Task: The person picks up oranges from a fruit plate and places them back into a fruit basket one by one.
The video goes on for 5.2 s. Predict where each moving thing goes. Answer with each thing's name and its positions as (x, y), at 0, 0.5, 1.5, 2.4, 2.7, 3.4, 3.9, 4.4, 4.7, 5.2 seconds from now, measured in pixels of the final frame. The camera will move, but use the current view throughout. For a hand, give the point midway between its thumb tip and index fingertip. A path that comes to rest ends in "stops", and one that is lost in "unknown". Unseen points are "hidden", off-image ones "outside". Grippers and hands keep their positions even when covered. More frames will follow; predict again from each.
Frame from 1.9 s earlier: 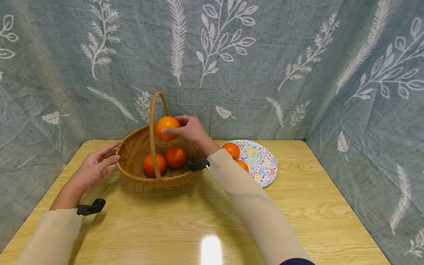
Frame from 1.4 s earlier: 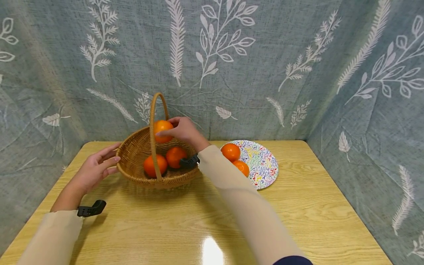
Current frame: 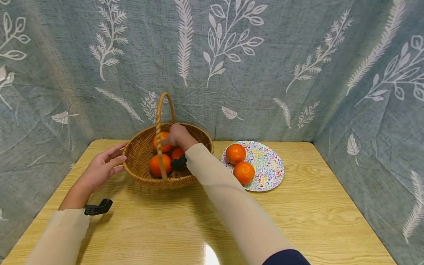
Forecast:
orange: (163, 143) (164, 148) (164, 151) stops
right hand: (158, 142) (161, 143) (183, 132) (230, 153) (236, 159) (234, 167) (234, 168) (234, 168) (234, 166) (230, 161)

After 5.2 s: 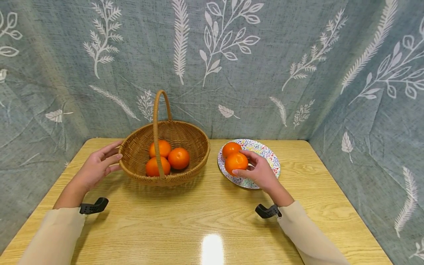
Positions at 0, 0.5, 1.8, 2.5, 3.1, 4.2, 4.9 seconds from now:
orange: (237, 164) (229, 155) (192, 136) (180, 128) (172, 131) (177, 139) (177, 142)
right hand: (227, 160) (219, 151) (183, 132) (171, 125) (163, 130) (172, 137) (172, 135)

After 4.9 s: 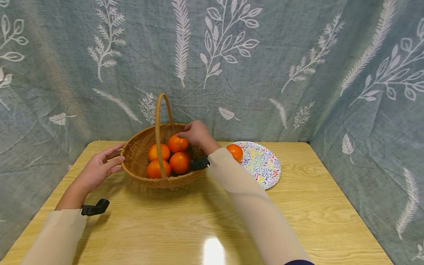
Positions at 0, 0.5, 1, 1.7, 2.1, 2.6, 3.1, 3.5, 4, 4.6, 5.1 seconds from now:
right hand: (173, 137) (185, 123) (197, 124) (215, 134) (223, 139) (227, 144) (225, 148) stops

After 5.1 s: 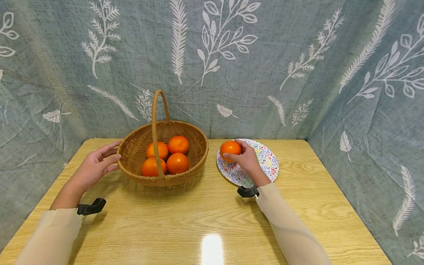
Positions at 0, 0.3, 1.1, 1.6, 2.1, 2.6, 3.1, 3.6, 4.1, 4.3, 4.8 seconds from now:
orange: (231, 152) (227, 149) (219, 140) (208, 137) (195, 133) (184, 133) (170, 130) (161, 128) (153, 127) (149, 130) (144, 140)
right hand: (220, 146) (218, 144) (210, 136) (200, 134) (187, 130) (175, 129) (163, 127) (154, 125) (146, 124) (143, 127) (138, 141)

